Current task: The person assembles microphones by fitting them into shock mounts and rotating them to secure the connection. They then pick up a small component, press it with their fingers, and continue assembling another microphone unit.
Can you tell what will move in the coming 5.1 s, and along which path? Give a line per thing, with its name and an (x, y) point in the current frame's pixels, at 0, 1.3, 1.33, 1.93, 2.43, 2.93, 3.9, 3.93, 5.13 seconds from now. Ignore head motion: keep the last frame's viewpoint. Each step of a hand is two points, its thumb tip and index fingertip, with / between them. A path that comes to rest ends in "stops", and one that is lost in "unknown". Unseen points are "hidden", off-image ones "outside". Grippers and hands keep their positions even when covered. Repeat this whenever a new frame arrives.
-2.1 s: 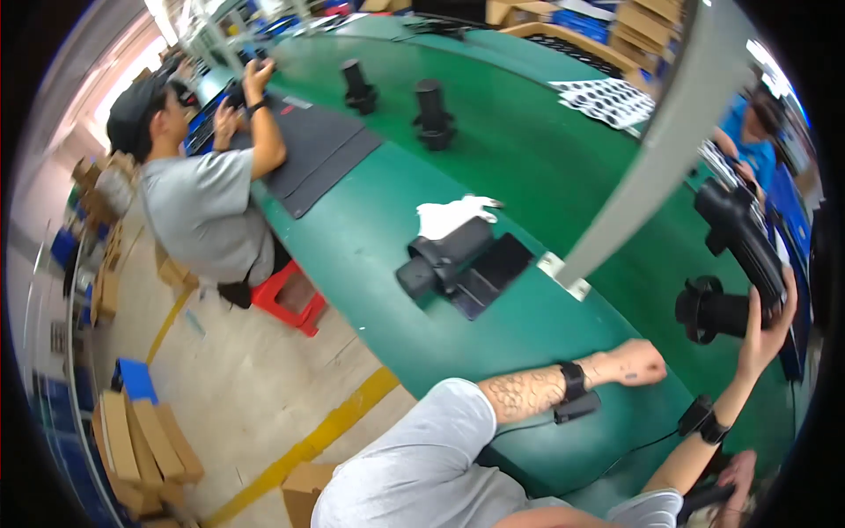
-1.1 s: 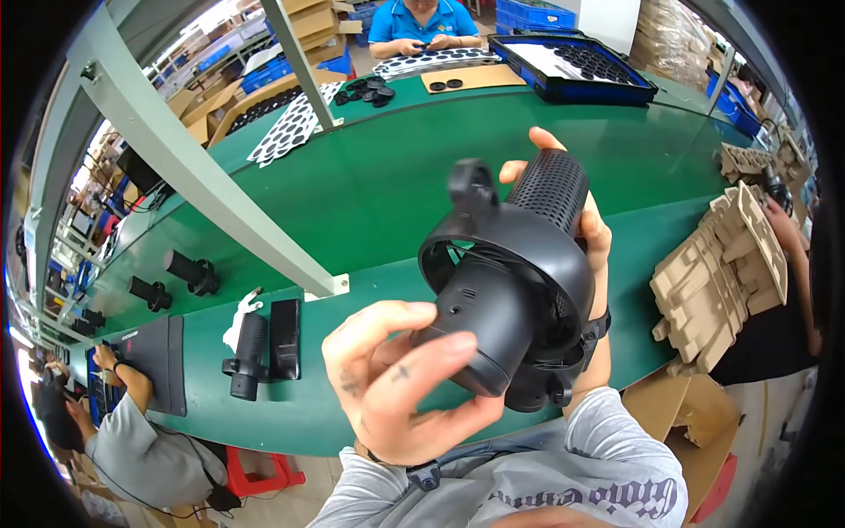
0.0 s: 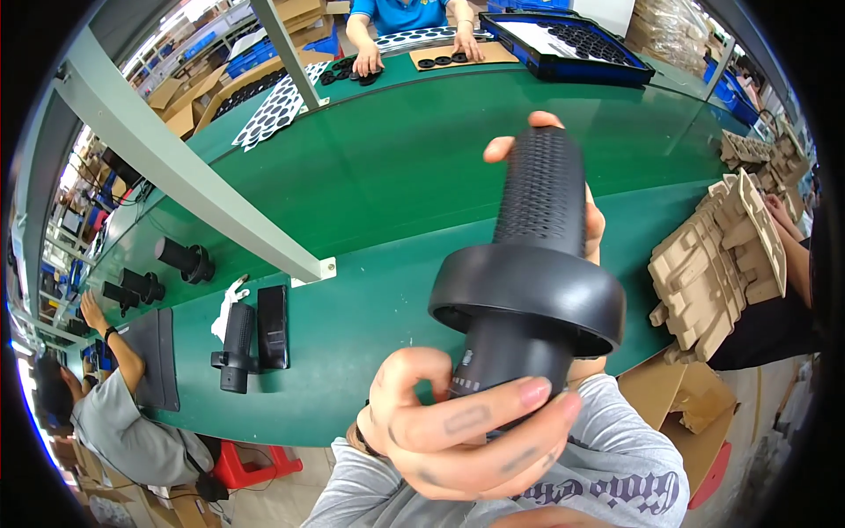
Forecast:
black microphone with shock mount: (528, 280) (614, 84) (622, 76) (596, 71) (570, 69) (568, 70) (560, 71) (559, 71) (598, 105)
black microphone with shock mount: hidden (533, 275) (535, 272) (531, 263) (514, 265) (519, 267) (542, 265) (542, 265) (572, 272)
left hand: (543, 414)/(565, 436) (494, 335)/(382, 225) (498, 332)/(390, 223) (500, 341)/(466, 283) (516, 348)/(428, 277) (500, 351)/(436, 280) (499, 349)/(541, 343) (498, 350)/(554, 353) (510, 353)/(527, 366)
right hand: (608, 207)/(533, 108) (649, 158)/(608, 117) (656, 156)/(614, 122) (643, 149)/(604, 118) (628, 139)/(591, 112) (628, 140)/(589, 115) (623, 134)/(592, 122) (624, 135)/(592, 123) (677, 163)/(661, 123)

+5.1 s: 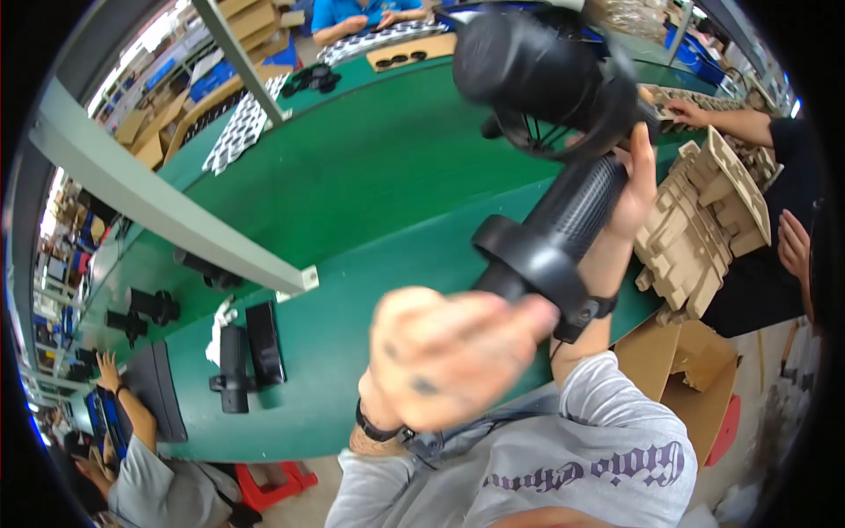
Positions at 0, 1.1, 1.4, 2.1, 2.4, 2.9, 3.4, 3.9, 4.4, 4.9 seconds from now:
black microphone with shock mount: (554, 82) (556, 188) (556, 188) (556, 188) (556, 188) hidden hidden hidden hidden hidden
black microphone with shock mount: (548, 248) (562, 252) (470, 276) (470, 276) (470, 276) hidden hidden hidden hidden hidden
black microphone with shock mount: (211, 271) (211, 271) (211, 271) (211, 271) (211, 271) (211, 271) (281, 217) (439, 233) (428, 252) (434, 258)
left hand: (498, 336)/(517, 346) (412, 281)/(415, 286) (417, 282)/(422, 287) (432, 275)/(432, 281) (428, 277)/(429, 282) (433, 271)/(434, 278) (434, 273)/(435, 271) (420, 264)/(397, 233) (439, 298)/(400, 262) (456, 312)/(431, 275)
right hand: (640, 129)/(621, 92) (587, 205)/(577, 180) (613, 352)/(497, 393) (413, 103)/(316, 173) (292, 462)/outside (267, 116)/(259, 116) (308, 188)/(316, 164) (494, 192)/(479, 194) (475, 196)/(449, 200) (475, 197)/(447, 204)

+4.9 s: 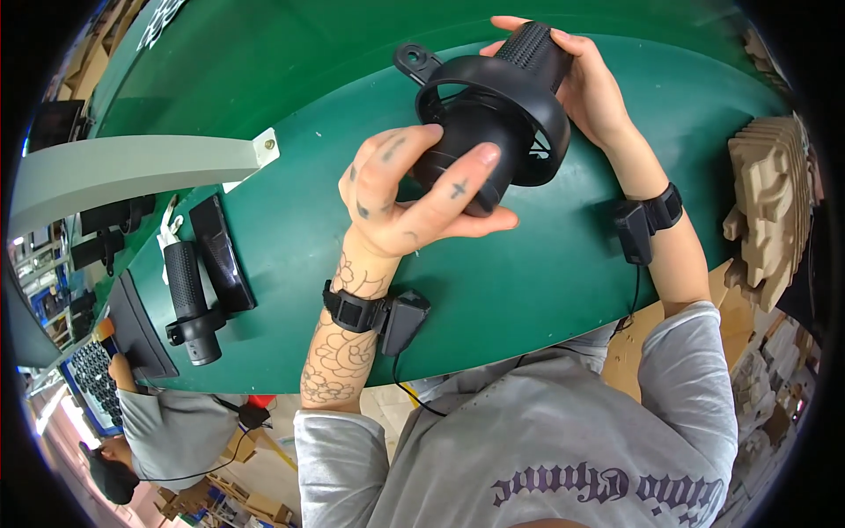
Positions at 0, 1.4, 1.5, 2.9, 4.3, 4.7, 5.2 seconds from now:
black microphone with shock mount: (495, 116) (539, 135) (541, 135) (487, 101) (498, 116) (491, 83) (709, 69)
left hand: (513, 211)/(482, 146) (526, 220)/(530, 237) (527, 219)/(532, 237) (457, 129)/(412, 105) (396, 124)/(395, 85) (410, 110)/(401, 79) (441, 124)/(449, 99)
right hand: (557, 23)/(498, 24) (609, 60)/(607, 57) (616, 58)/(619, 65) (560, 9)/(507, 4) (470, 176)/(462, 53) (469, 165)/(479, 36) (640, 73)/(702, 58)

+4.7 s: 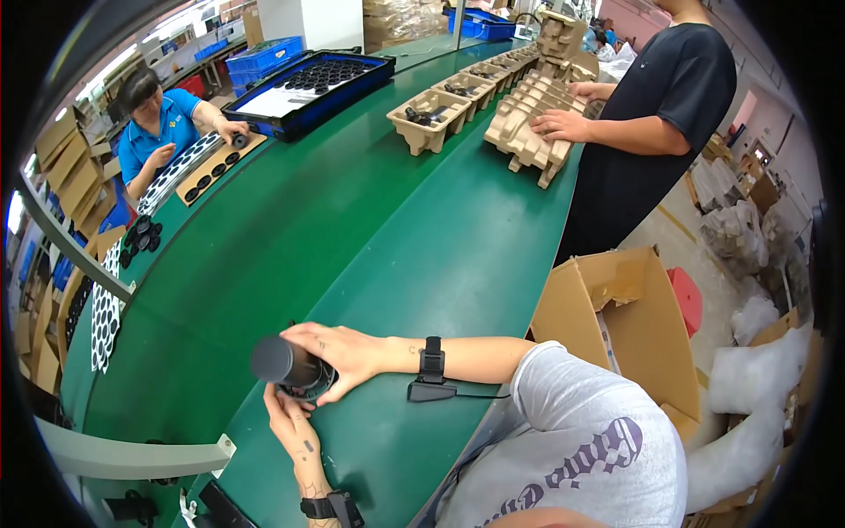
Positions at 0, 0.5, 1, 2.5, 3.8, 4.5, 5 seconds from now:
black microphone with shock mount: (296, 367) (389, 230) (442, 184) (420, 232) hidden hidden hidden
black microphone with shock mount: (159, 480) (159, 480) (159, 480) (159, 480) (143, 477) (340, 320) (369, 362)
black microphone with shock mount: (132, 508) (132, 508) (132, 508) (132, 508) (137, 494) (259, 278) (297, 366)
left hand: (286, 393)/(272, 377) (306, 391)/(301, 374) (305, 392)/(308, 381) (327, 381)/(326, 374) (339, 367)/(336, 366) (290, 370)/(294, 359) (322, 401)/(262, 382)
right hand: (328, 405)/(282, 341) (383, 264)/(407, 201) (423, 211)/(459, 168) (199, 325)/(165, 306) (136, 463)/(116, 470) (314, 254)/(304, 237) (332, 313)/(306, 292)

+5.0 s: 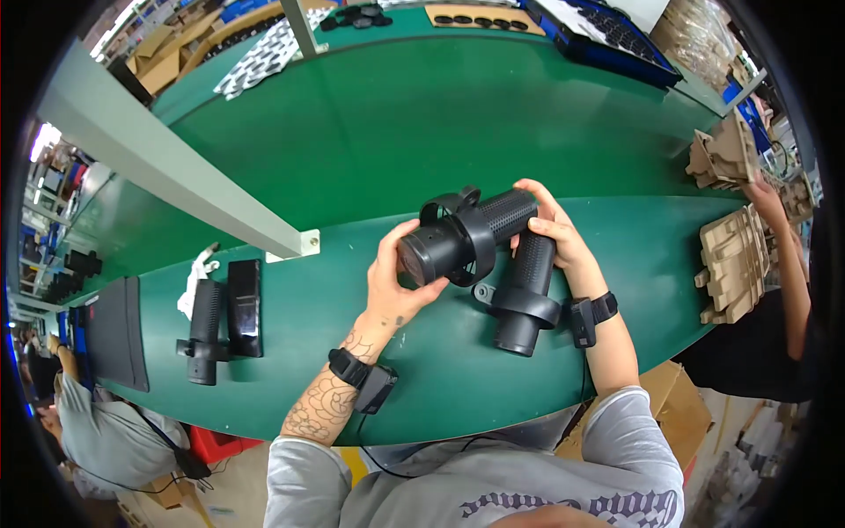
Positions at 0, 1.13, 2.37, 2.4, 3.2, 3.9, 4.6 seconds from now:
black microphone with shock mount: (527, 290) (528, 306) (527, 296) (527, 294) (540, 275) (538, 275) (537, 265)
black microphone with shock mount: (466, 235) (490, 246) (478, 238) (477, 235) (461, 236) (461, 236) (450, 235)
left hand: (446, 281)/(411, 217) (448, 294)/(488, 296) (460, 301)/(454, 279) (459, 296)/(442, 267) (453, 291)/(434, 255) (453, 290)/(434, 253) (494, 339)/(476, 305)
right hand: (529, 222)/(514, 182) (524, 212)/(505, 186) (530, 216)/(506, 187) (533, 215)/(508, 185) (551, 198)/(524, 175) (548, 196)/(522, 177) (574, 190)/(560, 173)

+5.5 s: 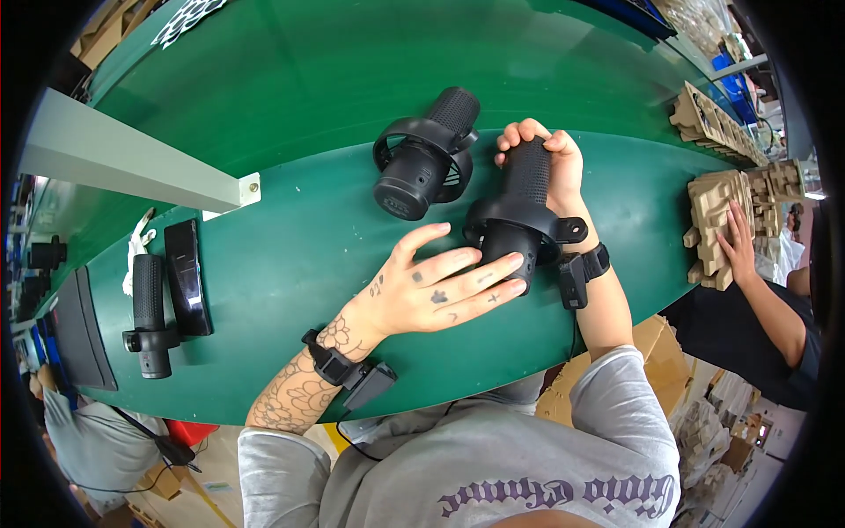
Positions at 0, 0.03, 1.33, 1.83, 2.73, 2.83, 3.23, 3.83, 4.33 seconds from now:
black microphone with shock mount: (520, 215) (520, 216) (660, 198) (723, 226) hidden hidden hidden hidden hidden
black microphone with shock mount: (426, 153) (426, 153) (431, 148) (463, 190) (709, 239) (709, 239) (709, 239) (709, 239) hidden
black microphone with shock mount: (150, 319) (150, 319) (150, 319) (150, 319) (131, 381) (120, 446) (759, 378) (649, 66) (710, 19)
left hand: (482, 284)/(507, 281) (480, 284)/(506, 280) (377, 165)/(386, 149) (380, 172)/(406, 164) (145, 377)/(99, 350) (129, 452)/(70, 364) unknown
right hand: (547, 138)/(527, 138) (551, 138)/(533, 138) (701, 126)/(711, 114) (569, 223)/(532, 80) (660, 173)/(678, 128) (658, 276)/(695, 170) (745, 334)/(800, 197) (714, 154)/(696, 49) unknown

